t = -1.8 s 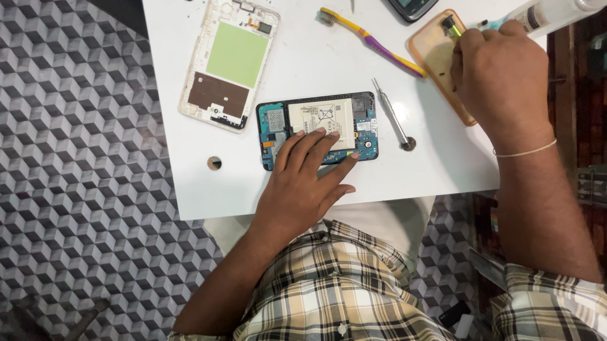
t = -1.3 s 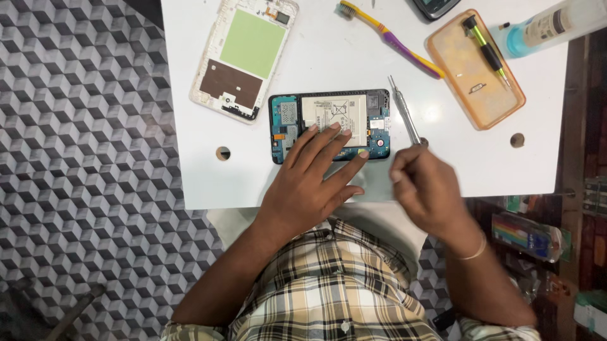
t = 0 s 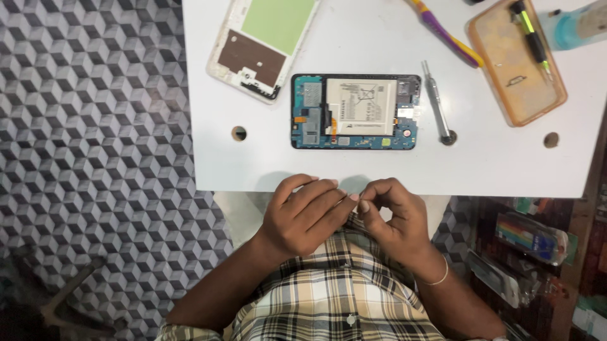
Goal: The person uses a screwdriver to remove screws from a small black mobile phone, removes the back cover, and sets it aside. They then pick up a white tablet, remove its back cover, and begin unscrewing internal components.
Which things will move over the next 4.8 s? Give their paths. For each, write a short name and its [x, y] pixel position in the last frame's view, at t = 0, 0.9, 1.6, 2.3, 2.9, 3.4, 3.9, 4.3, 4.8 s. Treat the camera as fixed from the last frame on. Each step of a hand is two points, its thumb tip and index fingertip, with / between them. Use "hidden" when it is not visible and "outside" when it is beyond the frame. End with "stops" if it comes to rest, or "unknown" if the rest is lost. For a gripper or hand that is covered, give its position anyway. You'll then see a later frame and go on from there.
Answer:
tiny metal screw: [359, 199] [354, 201] [355, 197] [377, 192] hidden hidden hidden hidden hidden
left hand: [346, 204]/[352, 194] [342, 204]/[344, 200] [341, 203]/[345, 197] [347, 189]/[346, 171] [381, 207]/[388, 149] [385, 206]/[385, 150] [358, 175]/[348, 152] [357, 172]/[324, 128] [349, 172]/[337, 139]
right hand: [362, 203]/[366, 197] [361, 206]/[360, 199] [362, 202]/[362, 196] [384, 192]/[382, 190] [456, 152]/[464, 162] [418, 162]/[429, 160] [430, 153]/[444, 156] stops

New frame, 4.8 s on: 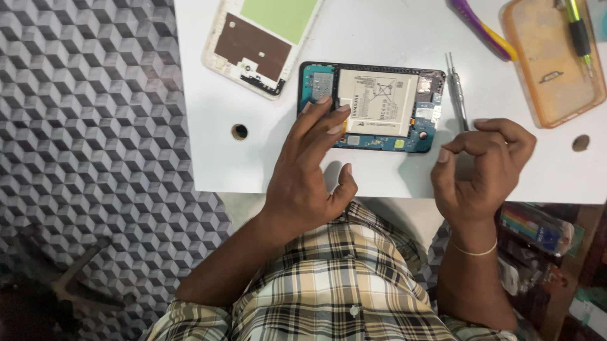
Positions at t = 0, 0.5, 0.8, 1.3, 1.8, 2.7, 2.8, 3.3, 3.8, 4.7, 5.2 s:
tiny metal screw: hidden hidden hidden hidden hidden [492, 146] [498, 150] hidden hidden hidden [428, 126]
left hand: [352, 163]/[340, 128] [386, 216]/[397, 155] [390, 213]/[397, 155] [389, 210]/[401, 147] [393, 208]/[402, 149] [397, 205]/[406, 149] [396, 206]/[405, 149] [398, 208]/[406, 147] [398, 206]/[404, 147] [417, 188]/[416, 123] [415, 181]/[413, 124]
right hand: [442, 143]/[456, 149] [427, 155]/[438, 153] [428, 152]/[438, 152] [433, 149]/[438, 146] [466, 150]/[471, 153] [498, 145]/[503, 147] [505, 144]/[505, 146] [504, 144]/[515, 155] [495, 145]/[505, 152] [438, 140]/[450, 138] [430, 131]/[442, 122]

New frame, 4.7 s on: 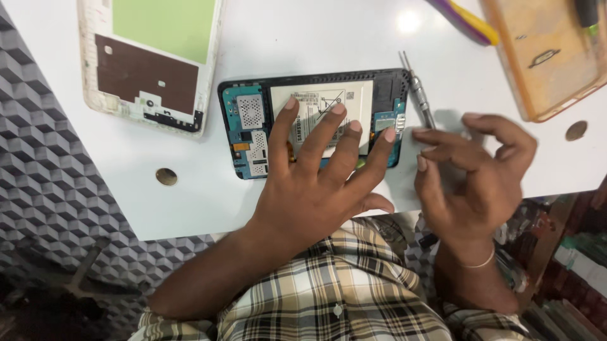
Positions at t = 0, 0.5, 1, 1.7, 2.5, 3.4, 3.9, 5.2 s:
left hand: [392, 212]/[383, 139] [390, 203]/[380, 140] [389, 200]/[376, 139] [388, 195]/[378, 137] [388, 194]/[378, 138] [388, 196]/[377, 140] [387, 199]/[376, 142] [364, 170]/[366, 149]
right hand: [417, 147]/[430, 146] [406, 137]/[419, 128] [404, 135]/[413, 136] [404, 132]/[413, 136] [406, 136]/[418, 139] [410, 133]/[415, 136] [422, 116]/[427, 120] [430, 137]/[433, 129]

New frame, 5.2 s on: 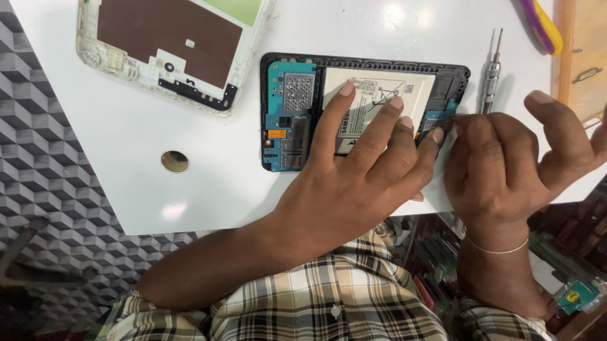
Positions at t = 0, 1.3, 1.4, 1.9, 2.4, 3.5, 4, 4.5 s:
left hand: [405, 162]/[413, 140] [426, 198]/[412, 142] [427, 201]/[413, 141] [405, 155]/[408, 142] [397, 145]/[404, 126] [401, 226]/[423, 212] [408, 220]/[415, 202] [419, 231]/[415, 207]
right hand: [468, 133]/[473, 125] [485, 118]/[482, 113] [475, 120]/[481, 117] [469, 143]/[482, 142] [447, 145]/[450, 141] [447, 201]/[443, 203] [434, 192]/[437, 199] [426, 200]/[430, 188]

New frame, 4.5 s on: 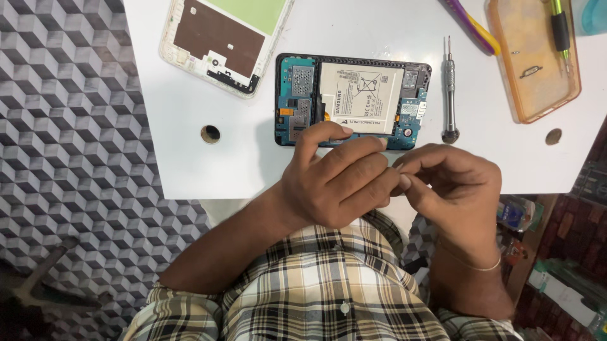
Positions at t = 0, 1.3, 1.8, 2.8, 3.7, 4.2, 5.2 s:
left hand: [396, 186]/[392, 169] [399, 188]/[395, 177] [395, 181]/[396, 176] [401, 160]/[404, 127] [391, 147]/[392, 134] [389, 146]/[392, 132] [390, 146]/[388, 136]
right hand: [403, 176]/[405, 166] [408, 177]/[409, 171] [411, 176]/[410, 172] [432, 115]/[441, 109] [441, 110]/[443, 104] [436, 111]/[446, 108] [429, 124]/[442, 109]

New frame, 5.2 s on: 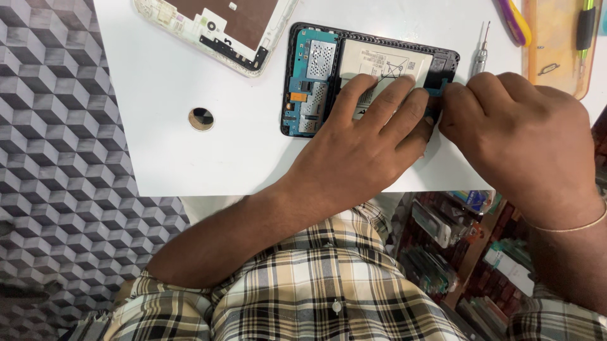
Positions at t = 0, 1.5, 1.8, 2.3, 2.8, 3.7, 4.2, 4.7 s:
silver precision screwdriver: [478, 66] [594, 114] [568, 93] [569, 105] [560, 102] [540, 107] [529, 112] [527, 108]
left hand: [404, 140]/[403, 129] [412, 164]/[435, 112] [414, 164]/[436, 113] [413, 163]/[433, 110] [413, 163]/[433, 109] [415, 163]/[434, 113] [414, 165]/[426, 116] [413, 165]/[425, 115]
right hand: [448, 118]/[468, 104] outside/[591, 109] [533, 85]/outside [510, 98]/[602, 97] [508, 94]/[591, 94] [464, 99]/[582, 107] [446, 107]/[574, 114] [456, 102]/[573, 104]

